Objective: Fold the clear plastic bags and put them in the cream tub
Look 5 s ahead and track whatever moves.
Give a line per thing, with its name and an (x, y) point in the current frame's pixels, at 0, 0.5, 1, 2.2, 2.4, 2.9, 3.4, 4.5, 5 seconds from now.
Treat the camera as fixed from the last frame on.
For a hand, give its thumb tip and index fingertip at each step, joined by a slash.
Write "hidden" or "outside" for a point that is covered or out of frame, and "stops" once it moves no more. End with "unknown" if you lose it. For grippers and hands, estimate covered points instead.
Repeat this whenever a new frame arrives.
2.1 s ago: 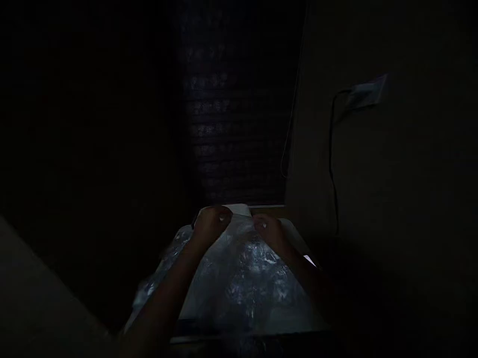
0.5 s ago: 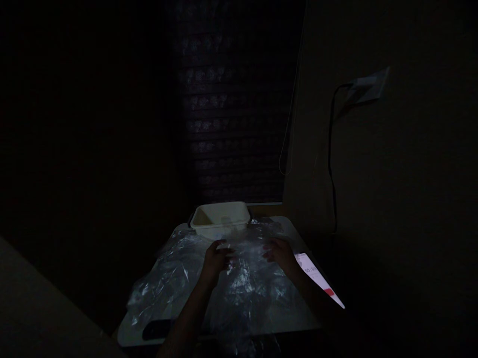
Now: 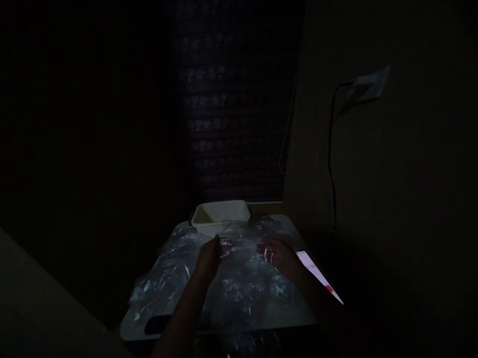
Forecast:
clear plastic bag: (243, 275) (239, 276) (246, 274) (237, 276) (236, 276) (236, 274) stops
left hand: (221, 237)/(226, 240) (219, 243)/(211, 228) (226, 242)/(216, 227) (224, 253)/(215, 236) (220, 251)/(211, 237) (213, 242)/(211, 238) (215, 242)/(218, 242) (215, 237)/(214, 236) (206, 232)/(215, 239)
right hand: (269, 240)/(265, 242) (268, 242)/(263, 242) (271, 232)/(267, 232) (255, 242)/(249, 224) (253, 245)/(247, 227) (244, 241)/(243, 244) (245, 243)/(246, 244) (243, 244)/(243, 237) (244, 235)/(241, 241)

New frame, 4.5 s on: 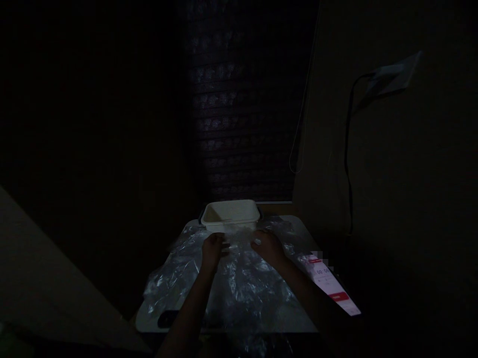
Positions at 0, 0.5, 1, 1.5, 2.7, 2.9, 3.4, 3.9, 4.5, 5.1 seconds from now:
clear plastic bag: (245, 274) (242, 274) (244, 270) (241, 275) (250, 277) (251, 277) (251, 279) (250, 280) (250, 281) (249, 285)
left hand: (224, 236)/(224, 235) (216, 231)/(225, 238) (220, 228)/(228, 233) (219, 237)/(225, 240) (233, 240)/(233, 233) (235, 239)/(234, 237) (226, 227)/(233, 236) (227, 259)/(228, 243) (229, 254)/(228, 245) (231, 258)/(235, 253)
right hand: (252, 244)/(252, 237) (254, 235)/(251, 241) (258, 224)/(254, 217) (250, 236)/(251, 234) (264, 244)/(265, 241) (264, 244)/(266, 241) (265, 250)/(265, 244) (269, 256)/(267, 242) (269, 253)/(269, 243) (270, 253)/(266, 253)

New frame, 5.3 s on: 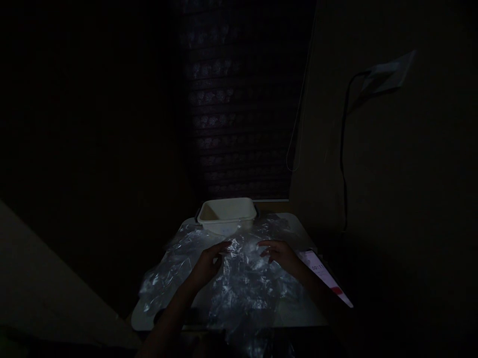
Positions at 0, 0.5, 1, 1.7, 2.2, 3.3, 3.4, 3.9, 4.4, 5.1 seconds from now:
left hand: (222, 259)/(231, 244) (229, 261)/(237, 261) (230, 257)/(235, 257) (228, 245)/(228, 258) (227, 250)/(228, 250) (231, 245)/(222, 226) (230, 244)/(221, 226) (229, 245)/(222, 232) (228, 237)/(224, 230) (236, 242)/(228, 224)
right hand: (266, 252)/(259, 246) (266, 256)/(260, 255) (264, 250)/(261, 253) (266, 245)/(267, 255) (261, 251)/(263, 253) (259, 249)/(260, 230) (260, 249)/(262, 226) (259, 246)/(261, 229) (259, 240)/(256, 224) (262, 247)/(260, 227)

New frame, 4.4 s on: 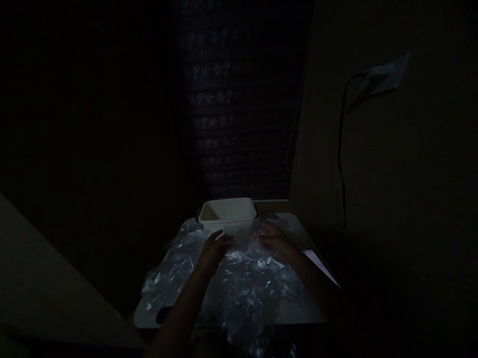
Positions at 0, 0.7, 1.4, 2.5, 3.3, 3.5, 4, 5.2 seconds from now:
left hand: (229, 236)/(224, 230) (237, 241)/(229, 223) (229, 234)/(219, 222) (229, 234)/(231, 235) (232, 251)/(228, 237) (229, 263)/(225, 237) (229, 272)/(225, 240) (230, 263)/(227, 243)
right hand: (259, 239)/(256, 223) (263, 246)/(260, 226) (263, 240)/(262, 225) (269, 226)/(256, 239) (255, 252)/(255, 252) (256, 262)/(252, 247) (255, 250)/(253, 250) (251, 260)/(248, 252)

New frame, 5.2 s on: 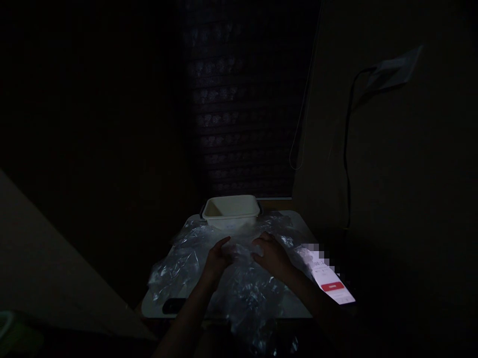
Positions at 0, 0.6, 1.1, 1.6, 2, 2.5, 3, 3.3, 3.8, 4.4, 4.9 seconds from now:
left hand: (233, 258)/(230, 239) (235, 258)/(229, 239) (234, 255)/(230, 236) (236, 254)/(227, 238) (230, 250)/(226, 238) (227, 250)/(224, 238) (232, 254)/(224, 236) (229, 255)/(223, 234) (236, 261)/(225, 230) (240, 270)/(231, 236) (235, 248)/(218, 227)
right hand: (254, 256)/(251, 247) (246, 274)/(238, 254) (248, 258)/(237, 249) (241, 242)/(240, 244) (256, 243)/(254, 242) (255, 249)/(254, 237) (251, 250)/(253, 235) (253, 256)/(254, 231) (251, 252)/(254, 231) (258, 255)/(259, 228) (270, 238)/(266, 234)

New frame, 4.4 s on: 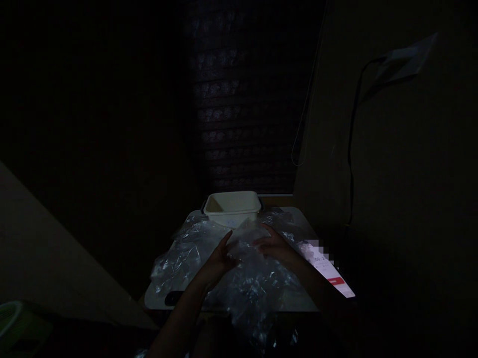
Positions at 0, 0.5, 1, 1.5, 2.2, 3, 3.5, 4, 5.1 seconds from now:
left hand: (241, 265)/(232, 232) (236, 244)/(219, 222) (241, 245)/(243, 248) (239, 245)/(243, 238) (237, 237)/(241, 231) (253, 233)/(248, 243) (249, 219)/(251, 223) (250, 221)/(251, 226) (248, 227)/(248, 227)
right hand: (259, 251)/(260, 224) (271, 234)/(267, 230) (263, 242)/(261, 243) (269, 242)/(264, 238) (269, 241)/(268, 228) (252, 231)/(252, 235) (260, 234)/(265, 240) (264, 237)/(262, 235) (264, 232)/(261, 235)

